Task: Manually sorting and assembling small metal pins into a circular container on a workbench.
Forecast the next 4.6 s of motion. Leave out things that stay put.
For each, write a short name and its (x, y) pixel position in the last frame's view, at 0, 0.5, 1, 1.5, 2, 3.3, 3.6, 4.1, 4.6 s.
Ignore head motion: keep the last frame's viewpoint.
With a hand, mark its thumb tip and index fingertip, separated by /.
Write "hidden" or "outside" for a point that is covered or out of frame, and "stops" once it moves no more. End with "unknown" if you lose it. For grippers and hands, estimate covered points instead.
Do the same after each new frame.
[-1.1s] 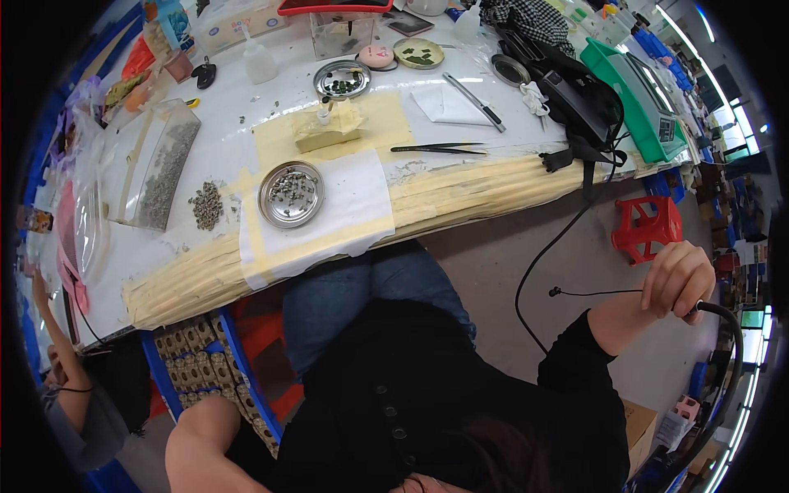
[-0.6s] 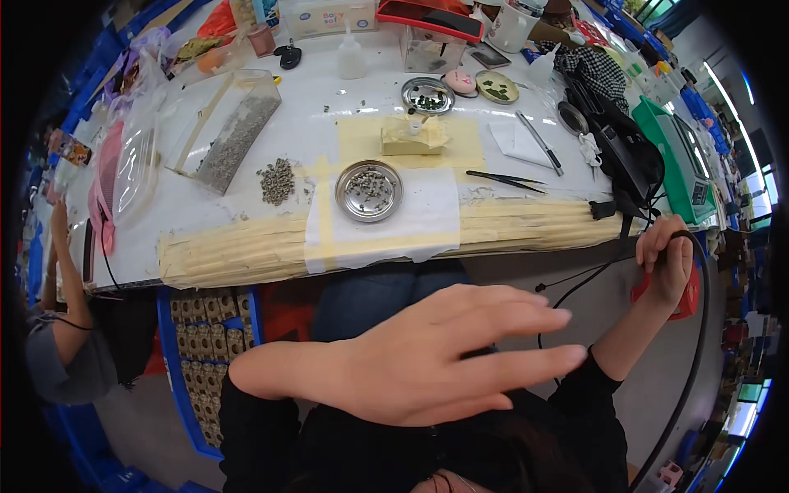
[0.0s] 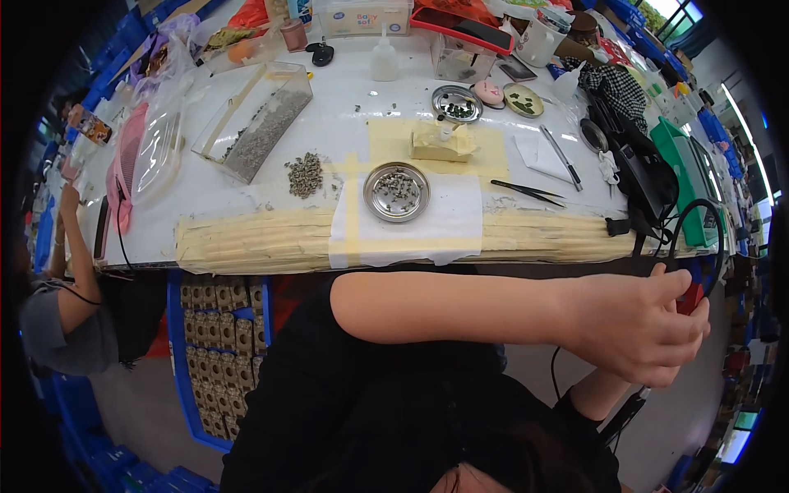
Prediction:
black cable bundle with inline device and earphones: (672, 333) (675, 307) (727, 312) (715, 198) (212, 91) (248, 25) (324, 23) (357, 0) outside
white plastic bag with green and orange label: hidden outside outside outside outside outside (420, 4) outside outside
left hand: (665, 358)/(679, 337) (656, 373)/(689, 262) (656, 335)/(667, 289) (525, 47)/(593, 102) (140, 68)/(159, 35) outside outside outside outside
right hand: (687, 305)/(661, 290) (691, 289)/(707, 246) (761, 301)/(763, 249) (744, 176)/(736, 113) (242, 82)/(223, 28) (504, 6)/outside (509, 10)/(503, 6) outside (419, 24)/(433, 12)

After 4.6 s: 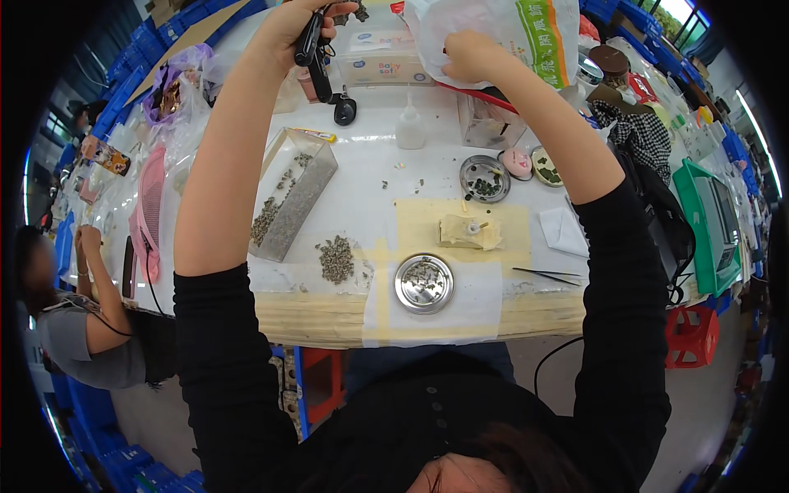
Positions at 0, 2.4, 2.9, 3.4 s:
white plastic bag with green and orange label: (499, 37) hidden (549, 28) (452, 13)

